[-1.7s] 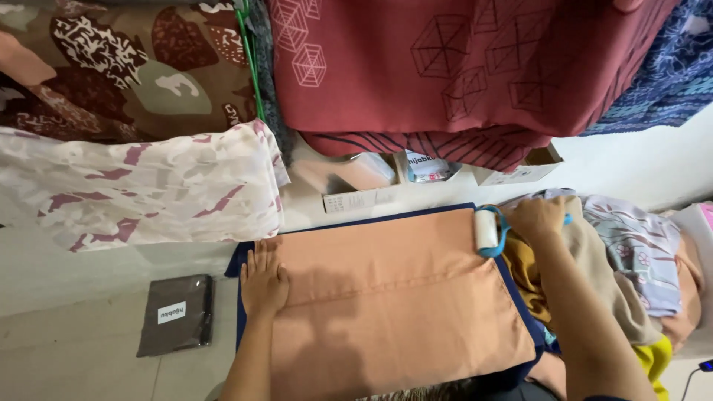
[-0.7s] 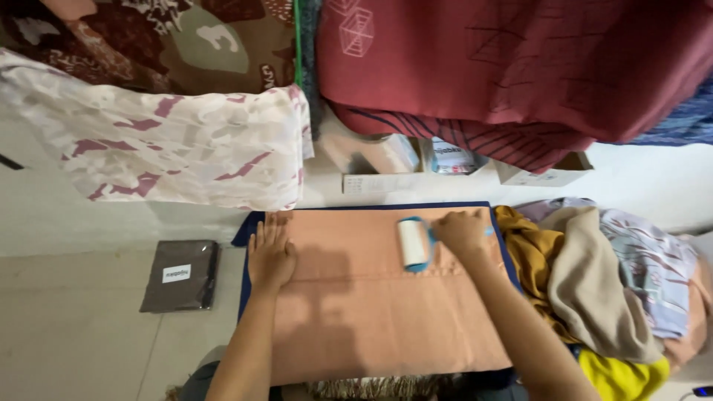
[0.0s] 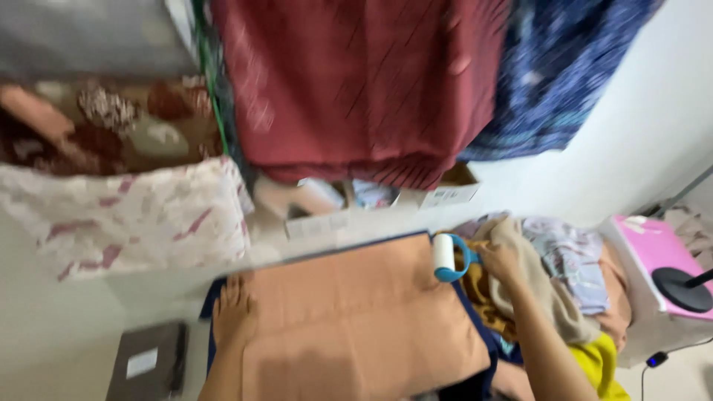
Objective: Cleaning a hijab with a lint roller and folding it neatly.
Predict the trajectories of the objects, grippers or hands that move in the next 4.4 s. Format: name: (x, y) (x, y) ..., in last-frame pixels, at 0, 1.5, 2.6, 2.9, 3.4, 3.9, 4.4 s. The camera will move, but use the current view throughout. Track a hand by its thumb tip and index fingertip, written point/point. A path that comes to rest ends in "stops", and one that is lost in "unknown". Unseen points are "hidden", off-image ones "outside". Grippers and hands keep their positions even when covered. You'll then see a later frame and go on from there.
peach hijab: (356, 323) (349, 328) (343, 310) (340, 294) stops
blue lint roller: (459, 257) (462, 197) stops
left hand: (254, 301)/(242, 280) outside/(313, 383) (226, 367)/(223, 366) (232, 295)/(229, 301) (238, 297)/(232, 316) (236, 297)/(229, 312) (228, 293)/(225, 301)
right hand: (479, 242)/(485, 255) (385, 388)/(369, 371) (473, 310)/(470, 308) (440, 245)/(437, 247) (426, 243)/(432, 247) (422, 244)/(426, 245) (421, 246)/(424, 243)

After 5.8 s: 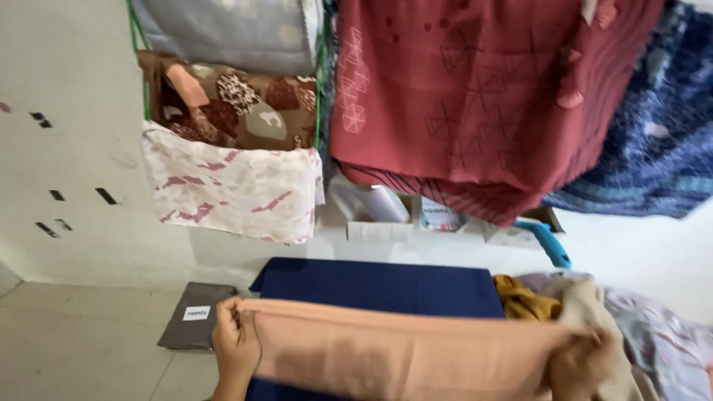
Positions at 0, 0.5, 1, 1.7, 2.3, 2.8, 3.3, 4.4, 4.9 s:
peach hijab: (407, 354) (383, 347) stops
blue lint roller: (543, 239) (543, 239) (543, 239) (543, 239) (543, 239) (539, 223) (425, 378) (407, 321) outside
left hand: (247, 312)/(242, 303) (282, 307)/(276, 303) (308, 321)/(296, 304) (312, 343)/(299, 315) (311, 340)/(299, 312) (309, 342)/(295, 314) (312, 344)/(296, 317) stops
right hand: (588, 337)/(589, 330) (492, 308)/(498, 314) (446, 320)/(453, 300) (470, 343)/(481, 318) (604, 253)/(606, 255) (541, 231)/(551, 227) outside/(440, 393) (408, 351)/(417, 327) outside

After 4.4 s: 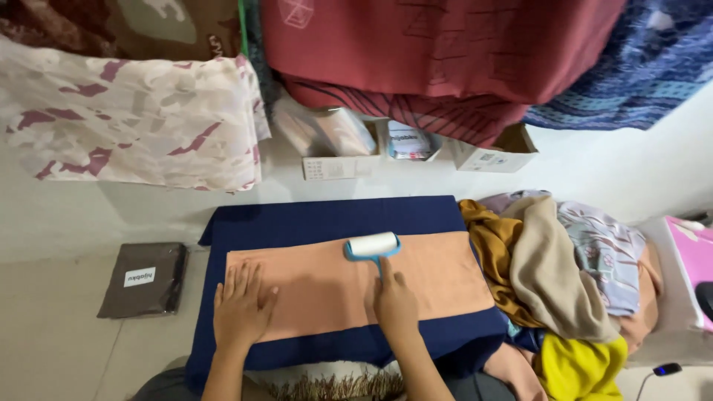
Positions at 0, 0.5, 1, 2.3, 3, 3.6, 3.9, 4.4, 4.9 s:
blue lint roller: (374, 253) (424, 324) (415, 249) (481, 323) (355, 287) (345, 287) (464, 280) (361, 278) (370, 258)
left hand: (276, 292)/(257, 265) (275, 292)/(257, 265) (271, 293)/(253, 267) (271, 296)/(254, 269) (235, 307)/(225, 311) (225, 305)/(219, 307) (233, 304)/(222, 302) (269, 285)/(262, 263) (276, 281)/(264, 259)
right hand: (377, 282)/(384, 257) (432, 367)/(437, 335) (421, 276)/(427, 254) (492, 362)/(496, 333) (382, 290)/(364, 274) (373, 288)/(364, 282) (504, 295)/(471, 268) (374, 265)/(395, 265) (386, 238)/(404, 246)

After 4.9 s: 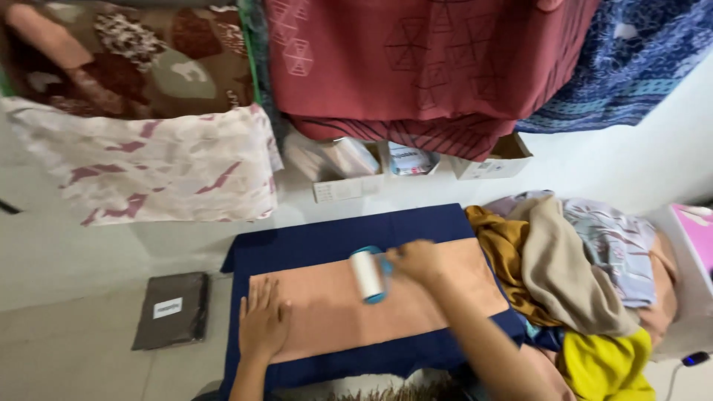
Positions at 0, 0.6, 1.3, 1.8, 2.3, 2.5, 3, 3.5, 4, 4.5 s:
blue lint roller: (377, 273) (423, 271) (420, 300) (506, 289) (350, 331) (415, 317) (521, 311) (536, 152) (524, 169) (524, 169)
left hand: (287, 301)/(274, 281) (286, 301)/(274, 278) (287, 303)/(276, 281) (288, 303)/(279, 281) (282, 304)/(272, 283) (283, 308)/(273, 284) (281, 306)/(271, 282) (272, 301)/(261, 275) (273, 284)/(265, 275) (265, 294)/(264, 284)
right hand: (390, 253)/(408, 259) (449, 253)/(460, 265) (436, 280)/(450, 287) (524, 268)/(534, 278) (366, 308)/(371, 314) (434, 296)/(442, 305) (544, 293)/(562, 312) (526, 166)/(524, 176) (486, 226)/(474, 229) (462, 254)/(457, 251)

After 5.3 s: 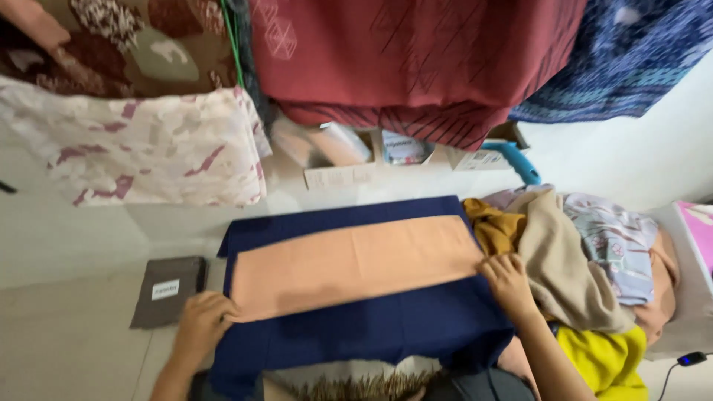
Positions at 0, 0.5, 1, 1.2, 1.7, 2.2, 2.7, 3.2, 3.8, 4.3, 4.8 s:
peach hijab: (356, 265) (365, 288) (364, 279) stops
blue lint roller: (514, 159) (514, 159) (508, 153) (529, 149) (305, 296) (421, 268) (458, 248) (343, 268) (488, 241) (319, 313) (442, 278)
left hand: (238, 319)/(235, 317) (244, 351)/(250, 340) (284, 294)/(275, 271) (283, 291)/(270, 271) (280, 286)/(275, 267) (285, 291)/(277, 271) stops
right hand: (482, 272)/(480, 263) (518, 283)/(512, 277) (516, 164)/(514, 138) (539, 185)/(551, 174) (318, 277)/(336, 288) (438, 254)/(448, 260) (478, 234)/(496, 242) (347, 244)/(364, 249) (501, 222)/(519, 227) (325, 284)/(338, 287) (456, 258)/(465, 272)

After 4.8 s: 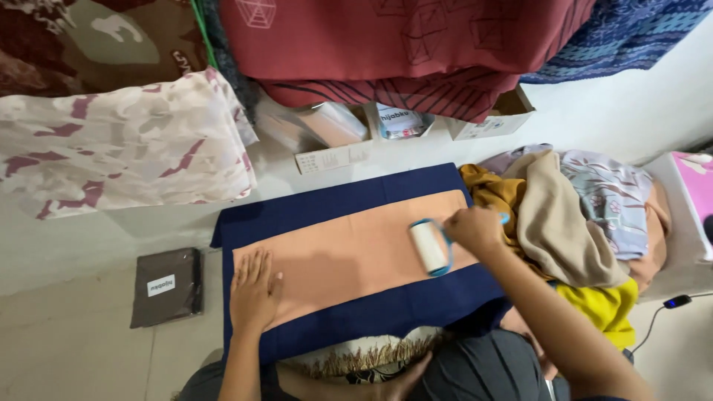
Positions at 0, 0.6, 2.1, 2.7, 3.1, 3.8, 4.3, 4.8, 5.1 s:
peach hijab: (359, 256) (359, 256) (363, 254) (404, 246) (413, 243) (409, 242) (412, 236) stops
blue lint roller: (439, 244) (512, 211) (513, 123) stops
left hand: (280, 276)/(267, 252) (277, 279)/(264, 255) (256, 302)/(245, 265) (348, 269)/(334, 220) (425, 223)/(414, 187) (474, 244)/(459, 199) (445, 214)/(445, 198) (404, 271)/(384, 238) (400, 270)/(383, 235)
right hand: (452, 222)/(461, 235) (538, 196)/(545, 203) (381, 284)/(340, 225) (373, 293)/(353, 228) (482, 308)/(488, 292) (492, 339)/(497, 331) (494, 334)/(497, 326) (440, 243)/(442, 218) (434, 240)/(449, 212)

